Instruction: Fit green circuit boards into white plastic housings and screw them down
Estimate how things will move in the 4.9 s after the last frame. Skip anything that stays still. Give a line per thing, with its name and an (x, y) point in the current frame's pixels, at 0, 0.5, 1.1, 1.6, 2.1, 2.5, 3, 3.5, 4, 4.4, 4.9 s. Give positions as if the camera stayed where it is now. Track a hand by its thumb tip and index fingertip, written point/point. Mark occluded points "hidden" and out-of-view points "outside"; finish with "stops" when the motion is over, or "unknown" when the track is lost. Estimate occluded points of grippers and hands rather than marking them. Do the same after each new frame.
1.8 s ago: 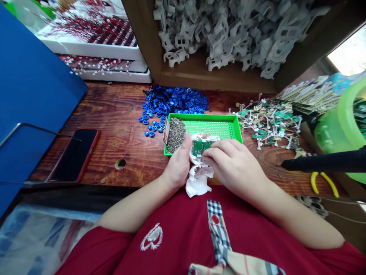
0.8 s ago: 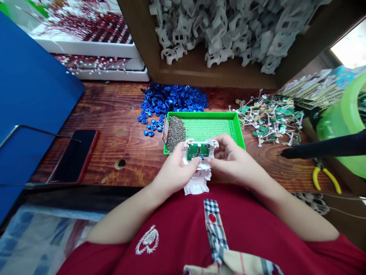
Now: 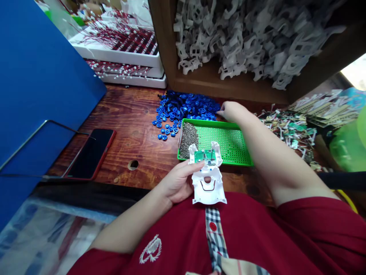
white plastic housing: (207, 173) (205, 162) (209, 163) (206, 161) (205, 161) (206, 161) (205, 161) (204, 161) (203, 157) (204, 158) (206, 160)
large green circuit board: (205, 156) (202, 147) (207, 145) (203, 144) (202, 144) (203, 145) (201, 146) (201, 146) (199, 143) (200, 143) (202, 145)
blue plastic button: hidden (208, 170) (210, 170) (206, 168) (205, 167) (207, 168) (213, 175) (210, 175) (206, 163) (206, 164) (207, 167)
left hand: (206, 165)/(210, 162) (202, 150)/(206, 143) (205, 155)/(206, 140) (202, 153)/(204, 138) (201, 153)/(202, 139) (203, 152)/(207, 141) (202, 151)/(208, 143) (201, 153)/(204, 141) (201, 156)/(198, 139) (201, 157)/(200, 140) (207, 157)/(205, 143)
right hand: (217, 113)/(221, 113) (216, 179)/(208, 173) (216, 178)/(213, 174) (215, 175)/(211, 172) (211, 173)/(209, 166) (211, 174)/(210, 166) (218, 169)/(214, 163) (213, 178)/(213, 172) (210, 169)/(213, 165) (212, 171)/(211, 168) (221, 173)/(218, 165)

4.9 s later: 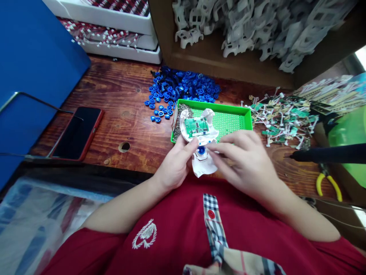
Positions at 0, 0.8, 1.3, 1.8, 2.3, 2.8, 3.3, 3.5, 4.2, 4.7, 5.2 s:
white plastic housing: (200, 143) (218, 131) stops
large green circuit board: (197, 128) (213, 123) stops
blue plastic button: (201, 150) (214, 138) stops
small green circuit board with wire: hidden hidden (247, 133) (231, 140) (223, 141) (244, 122) (248, 122) (254, 120) (228, 137) (225, 141) (222, 142)
small black plastic piece: hidden hidden hidden hidden hidden (154, 84) (182, 80) (218, 125) (223, 139) (220, 142) (221, 143)
left hand: (201, 139)/(200, 124) (223, 142)/(215, 132) (230, 144)/(242, 119) (223, 142)/(229, 132) (217, 147)/(219, 140) (161, 82)/(159, 80) (186, 94)/(180, 89) (220, 140)/(219, 135) (228, 145)/(219, 129) (226, 147)/(221, 141) (224, 146)/(224, 141)
right hand: (215, 156)/(212, 148) (256, 119)/(255, 117) (254, 146)/(255, 134) (238, 150)/(241, 140) (237, 149)/(235, 143) (246, 134)/(252, 125) (252, 132)/(258, 121) (253, 134)/(267, 120) (235, 148)/(236, 139) (233, 151)/(232, 145) (232, 151)/(230, 143)

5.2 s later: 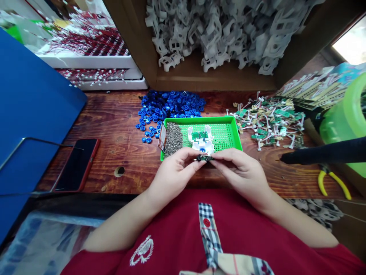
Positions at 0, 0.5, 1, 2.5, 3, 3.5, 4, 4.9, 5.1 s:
white plastic housing: (201, 142) (201, 142) (201, 142) (201, 142) (199, 146) (200, 150) (199, 150) (197, 151) (195, 150)
blue plastic button: (202, 150) (202, 150) (202, 150) (202, 150) (202, 153) (201, 157) hidden hidden hidden
small green circuit board with wire: (205, 158) (203, 156) (206, 159) (202, 132) (203, 152) (206, 147) (205, 152) (194, 160) (194, 159)
small black plastic piece: (204, 160) (202, 158) (204, 161) (202, 135) (203, 157) (206, 154) (205, 159) (199, 166) (197, 164)
left hand: (206, 162)/(206, 157) (205, 161)/(201, 157) (208, 165)/(202, 160) (201, 166)/(193, 155) (207, 164)/(204, 151) (206, 180)/(203, 155) (208, 179)/(204, 150) (200, 164)/(203, 149) (198, 161)/(199, 145)
right hand: (216, 165)/(211, 159) (214, 165)/(209, 156) (218, 167)/(211, 162) (208, 140)/(206, 128) (211, 162)/(207, 149) (215, 162)/(212, 145) (212, 167)/(209, 150) (208, 172)/(199, 159) (212, 172)/(203, 156)

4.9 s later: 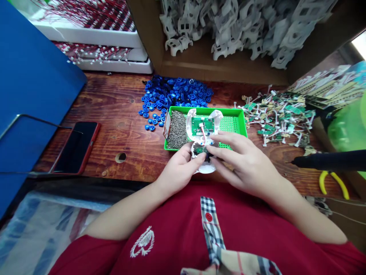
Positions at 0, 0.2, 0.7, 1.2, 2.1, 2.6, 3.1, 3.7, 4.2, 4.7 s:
white plastic housing: (204, 141) (201, 139) (210, 142) (198, 142) (201, 140) (206, 148) (207, 145) (207, 144) (187, 139) (188, 139)
large green circuit board: (202, 126) (199, 124) (208, 128) (195, 132) (197, 128) (203, 134) (205, 130) (207, 129) (186, 125) (186, 126)
small green circuit board with wire: (201, 150) (201, 148) (207, 153) (201, 156) (202, 154) (206, 161) (205, 157) (205, 156) (189, 149) (191, 147)
small black plastic piece: (205, 156) (204, 154) (207, 156) (200, 159) (204, 158) (206, 165) (206, 163) (198, 158) (193, 155) hidden
left hand: (207, 153)/(210, 140) (205, 151)/(206, 134) (208, 157)/(210, 141) (206, 158)/(205, 149) (207, 159)/(204, 143) (207, 166)/(211, 150) (208, 163)/(209, 151) (208, 160)/(207, 149) (196, 154)/(194, 139) (204, 151)/(201, 142)
right hand: (215, 162)/(206, 149) (218, 163)/(212, 145) (217, 157)/(214, 148) (214, 162)/(210, 157) (214, 162)/(212, 157) (214, 166)/(214, 157) (212, 164)/(213, 154) (210, 167)/(210, 150) unknown

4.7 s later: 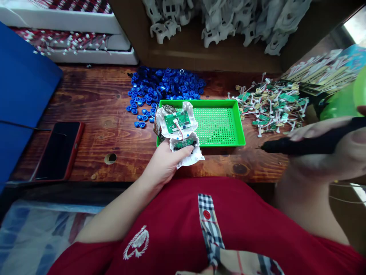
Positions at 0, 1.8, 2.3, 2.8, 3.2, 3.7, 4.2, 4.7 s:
large green circuit board: (177, 121) (178, 123) (177, 125) (174, 123) (174, 125) (173, 124) (173, 125) (171, 126)
black electric screwdriver: hidden hidden (238, 119) (270, 99) (266, 84) (265, 87) (227, 121) (229, 122)
left hand: (197, 147)/(194, 137) (199, 145)/(194, 127) (198, 143)/(193, 127) (194, 144)/(191, 131) stops

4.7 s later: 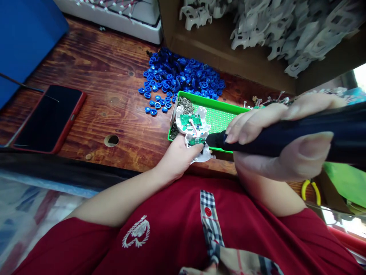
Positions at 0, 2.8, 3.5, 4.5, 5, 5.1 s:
white plastic housing: (194, 134) (203, 150) (193, 141) (205, 153) (212, 158) (212, 158)
large green circuit board: (191, 121) (203, 134) (189, 127) (205, 139) (212, 142) (212, 142)
small green circuit board with wire: (196, 141) (202, 159) (193, 149) (203, 161) (210, 168) (211, 168)
black electric screwdriver: (300, 136) hidden (330, 100) hidden hidden hidden
left hand: (210, 144)/(209, 130) (214, 166)/(210, 150) (205, 153)/(200, 141) (211, 167)/(210, 149) (216, 173)/(218, 148) (217, 174)/(218, 149)

